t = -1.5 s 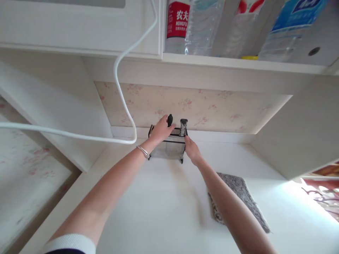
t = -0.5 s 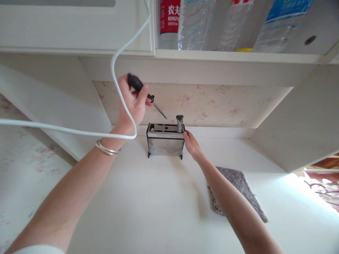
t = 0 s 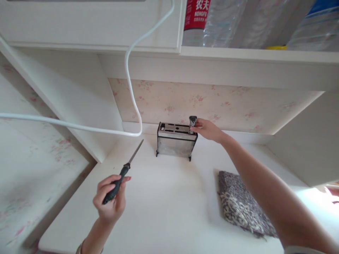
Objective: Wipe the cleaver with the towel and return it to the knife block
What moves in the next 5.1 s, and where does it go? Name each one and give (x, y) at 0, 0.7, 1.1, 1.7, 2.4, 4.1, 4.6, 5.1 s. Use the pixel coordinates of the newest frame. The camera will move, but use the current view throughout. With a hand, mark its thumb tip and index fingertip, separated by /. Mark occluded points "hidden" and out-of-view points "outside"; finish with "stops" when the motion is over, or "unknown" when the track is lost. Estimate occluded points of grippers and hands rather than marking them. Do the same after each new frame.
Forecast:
black-handled honing steel: (127, 166) (119, 184) (115, 189) (110, 193) stops
steel cleaver: (192, 125) (198, 110) (165, 151) (129, 179) (129, 185) stops
metal knife block with black frame: (176, 141) (176, 141) (176, 141) (176, 141) (176, 141) (172, 139) (159, 134) (148, 129)
left hand: (125, 183)/(116, 186) (113, 206)/(112, 197) (98, 216)/(112, 206) (103, 213)/(101, 205) (104, 214)/(101, 205) (152, 130)/(158, 128) unknown
right hand: (191, 128)/(189, 125) (214, 98)/(214, 88) (178, 155)/(177, 142) (133, 207)/(122, 206) (126, 214)/(126, 214) (187, 133)/(185, 133) unknown

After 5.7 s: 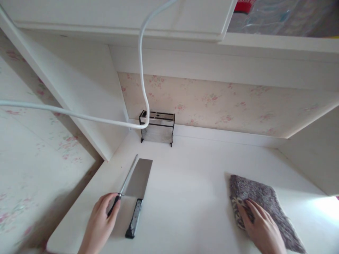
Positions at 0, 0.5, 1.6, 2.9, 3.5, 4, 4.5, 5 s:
gray-brown patterned towel: (262, 210) (176, 189) (162, 187) stops
left hand: (119, 201)/(118, 194) (113, 203)/(114, 194) (136, 208)/(136, 198) (200, 201)/(191, 209) stops
right hand: (240, 207)/(243, 200) (157, 207)/(161, 188) (165, 204)/(166, 186) (189, 193)/(192, 204) stops

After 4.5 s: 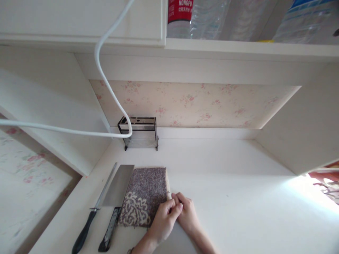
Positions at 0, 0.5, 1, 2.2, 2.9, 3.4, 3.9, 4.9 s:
metal knife block with black frame: (140, 133) (140, 133) (140, 133) (140, 133) (140, 133) (170, 129) (181, 136) (179, 133)
left hand: (182, 204)/(174, 214) (181, 204)/(174, 214) (181, 203)/(175, 214) (144, 166)/(145, 168) (118, 123)/(123, 123) (151, 126)/(153, 121) (165, 135)/(166, 128) (140, 163)/(141, 161)
right hand: (172, 198)/(177, 208) (172, 198)/(177, 208) (172, 198)/(177, 207) (170, 179)/(168, 171) (150, 138)/(150, 126) (186, 138)/(184, 124) (196, 142)/(195, 128) (174, 172)/(174, 168)

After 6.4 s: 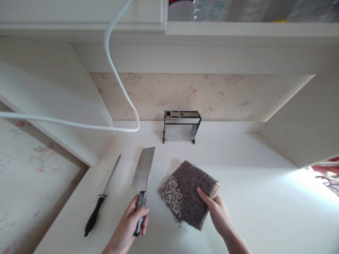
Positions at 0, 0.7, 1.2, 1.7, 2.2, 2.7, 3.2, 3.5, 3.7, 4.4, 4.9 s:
steel cleaver: (142, 178) (164, 181) (171, 177) (173, 188) (174, 200) (170, 180) (178, 168) (173, 205) (171, 205) (175, 162) (186, 153)
gray-brown patterned towel: (189, 193) (187, 187) (182, 191) (177, 196) (225, 180) (194, 190) (175, 200) (190, 180) (191, 175) (175, 186) (176, 176)
left hand: (149, 207)/(147, 207) (171, 220)/(167, 206) (172, 220)/(174, 204) unknown
right hand: (198, 190)/(198, 183) (209, 188)/(201, 198) unknown

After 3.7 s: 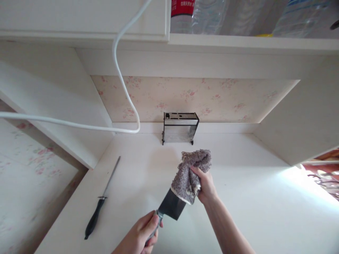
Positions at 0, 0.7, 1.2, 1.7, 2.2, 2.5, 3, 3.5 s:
steel cleaver: (173, 203) (175, 162) (186, 153) (166, 183) (170, 165) (176, 166) (183, 202) (175, 179)
gray-brown patterned towel: (191, 174) (176, 185) (177, 176) (207, 160) (175, 189) (181, 188) (205, 174) (233, 188)
left hand: (159, 212)/(162, 227) (166, 202)/(168, 194) (158, 206)/(166, 198) (152, 212)/(154, 205) (160, 198)/(163, 208) (165, 202)/(167, 215) (169, 215)/(171, 229) (175, 200)/(174, 203)
right hand: (191, 166)/(192, 160) (178, 184)/(177, 177) (177, 167)/(176, 164) (206, 157)/(204, 154) (179, 183)/(175, 177) (181, 180)/(182, 172) (205, 167)/(205, 163) (236, 184)/(236, 179)

